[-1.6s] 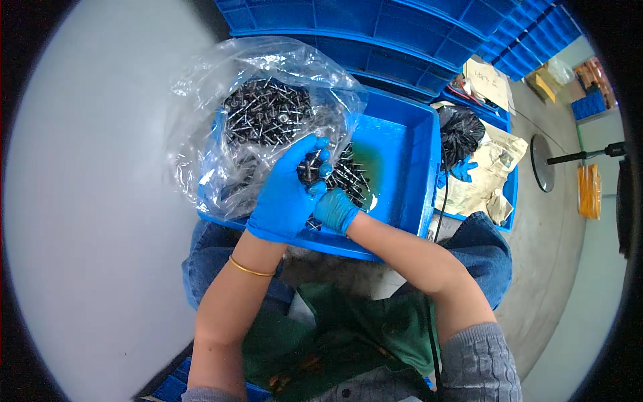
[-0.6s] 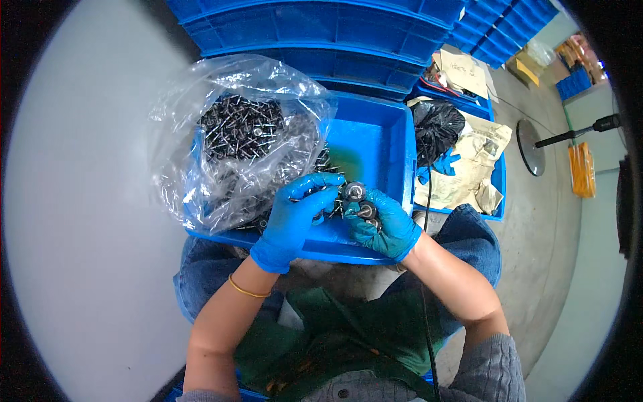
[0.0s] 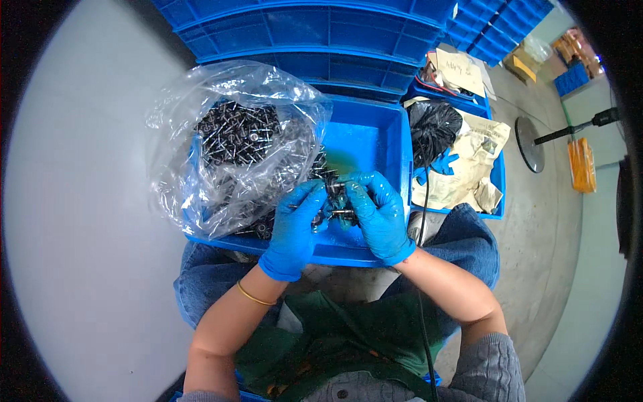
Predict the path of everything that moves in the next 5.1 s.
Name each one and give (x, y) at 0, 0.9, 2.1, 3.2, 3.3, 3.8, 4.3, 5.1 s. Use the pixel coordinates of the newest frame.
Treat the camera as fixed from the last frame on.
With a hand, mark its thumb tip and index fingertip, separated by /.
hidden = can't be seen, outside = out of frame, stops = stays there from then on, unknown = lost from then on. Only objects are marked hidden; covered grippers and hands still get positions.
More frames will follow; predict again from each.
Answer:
handful of dark metal shaft parts: (344, 212) (353, 216) (368, 205) (372, 180) hidden hidden hidden hidden
left hand: (324, 194)/(328, 186) (342, 231)/(343, 197) (336, 225)/(338, 193) (243, 112)/(235, 105) (246, 117)/(236, 103) (305, 208)/(299, 184) (335, 211)/(338, 183) (331, 205)/(336, 189)
right hand: (347, 190)/(344, 180) (342, 192)/(333, 192) (359, 173)/(344, 179) (359, 164)/(352, 157) (347, 170)/(342, 166) (333, 169)/(333, 168) (350, 201)/(345, 191) (344, 207)/(338, 191)

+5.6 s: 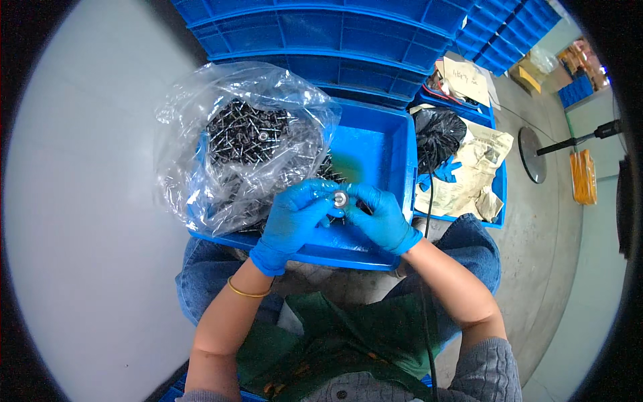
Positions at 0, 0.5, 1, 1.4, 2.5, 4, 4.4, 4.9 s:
handful of dark metal shaft parts: hidden hidden hidden (359, 210) (353, 202) (362, 213) (359, 194) (344, 204)
handful of dark metal shaft parts: hidden hidden hidden hidden hidden (331, 199) (307, 195) (295, 198)
left hand: (333, 200)/(335, 191) (283, 165)/(287, 156) (281, 165)/(287, 157) (334, 203)/(338, 187) (326, 196)/(336, 188) (339, 209)/(347, 193) (305, 188)/(315, 190) (284, 173)/(301, 177)
right hand: (343, 209)/(339, 186) (327, 201)/(331, 208) (313, 218)/(315, 218) (357, 187)/(348, 198) (337, 199)/(339, 189) (347, 191)/(334, 190) (344, 200)/(342, 197) (321, 214)/(311, 205)

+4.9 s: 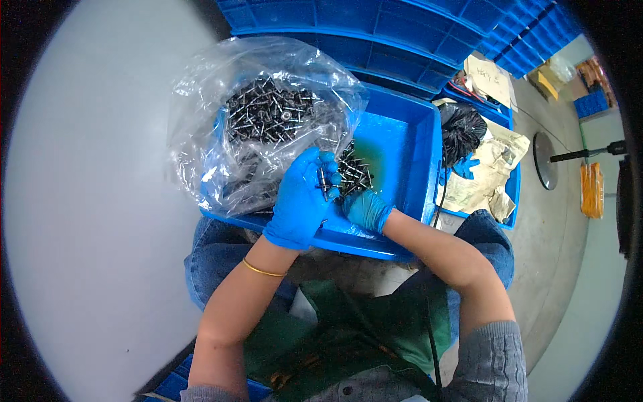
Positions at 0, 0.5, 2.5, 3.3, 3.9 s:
handful of dark metal shaft parts: (369, 191) (353, 200) (387, 210) (381, 199) (376, 192)
left hand: (314, 153)/(331, 158) (326, 159)/(335, 156) (359, 205)/(373, 172) (320, 152)/(327, 167) (343, 175)/(350, 165)
right hand: (342, 200)/(332, 189) (349, 197)/(348, 189) (382, 188)/(371, 199) (368, 193)/(365, 190) (366, 198)/(362, 187)

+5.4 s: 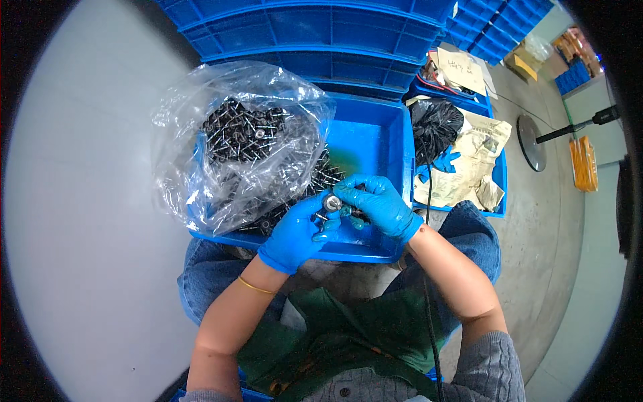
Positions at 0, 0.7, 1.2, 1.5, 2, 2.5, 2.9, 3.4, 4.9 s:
handful of dark metal shaft parts: (329, 207) (318, 200) (313, 198) (310, 203) (312, 203) (312, 203) (309, 202) (305, 200) hidden
left hand: (332, 208)/(339, 202) (316, 188)/(322, 199) (311, 187)/(321, 193) (307, 187)/(319, 193) (336, 197)/(341, 194) (333, 194)/(336, 194) (331, 194)/(332, 191) (330, 194)/(332, 194) (329, 202)/(338, 187)
right hand: (341, 191)/(334, 191) (361, 203)/(363, 205) (348, 189)/(345, 195) (360, 183)/(355, 192) (349, 189)/(347, 198) (349, 186)/(338, 179) (338, 204)/(332, 182) (340, 206)/(334, 185) (362, 185)/(342, 180)

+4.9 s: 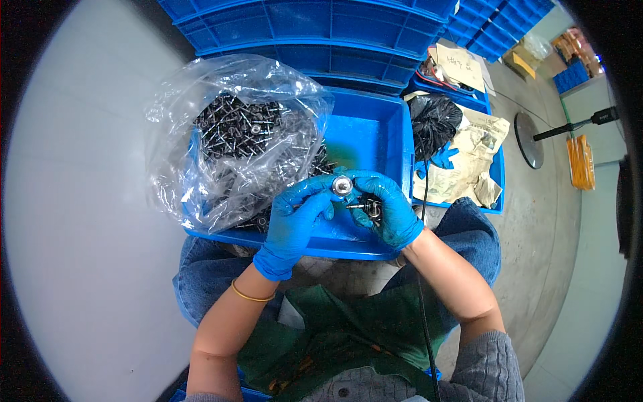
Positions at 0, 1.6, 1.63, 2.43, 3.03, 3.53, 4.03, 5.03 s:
handful of dark metal shaft parts: (370, 208) (364, 199) (366, 191) (365, 186) (360, 200) (361, 204) (365, 199) (354, 178)
handful of dark metal shaft parts: hidden (315, 196) (309, 196) (310, 209) (311, 203) (315, 201) (323, 201) (287, 189)
left hand: (328, 199)/(337, 183) (318, 188)/(322, 180) (314, 185)/(319, 176) (319, 202)/(322, 183) (339, 202)/(340, 184) (339, 200)/(339, 181) (324, 192)/(335, 174) (275, 168)/(288, 155)
right hand: (362, 182)/(341, 176) (352, 169)/(338, 178) (357, 161)/(343, 171) (351, 192)/(350, 187) (345, 199)/(343, 186) (345, 199)/(342, 184) (348, 196)/(345, 182) (352, 179)/(354, 178)

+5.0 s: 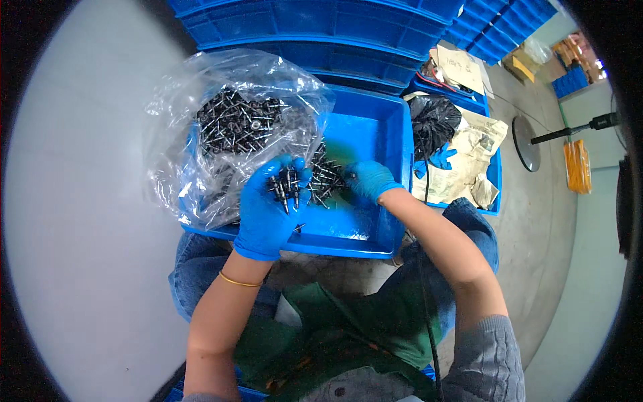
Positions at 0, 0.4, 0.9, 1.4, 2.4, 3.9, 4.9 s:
handful of dark metal shaft parts: (352, 177) (356, 183) (365, 196) (356, 204) (349, 198) (359, 192) (357, 205)
handful of dark metal shaft parts: (285, 186) (285, 190) hidden hidden hidden (304, 202) (321, 201)
left hand: (273, 165)/(287, 152) (290, 176)/(293, 159) (327, 192)/(331, 177) (338, 197)/(342, 184) (317, 188)/(320, 183) (313, 194)/(316, 175) (323, 189)/(326, 178)
right hand: (349, 177)/(351, 177) (342, 182)/(349, 178) (358, 176)/(351, 184) (350, 181)/(346, 192) (335, 194)/(330, 173) (348, 167)/(345, 183) (349, 175)/(343, 180)

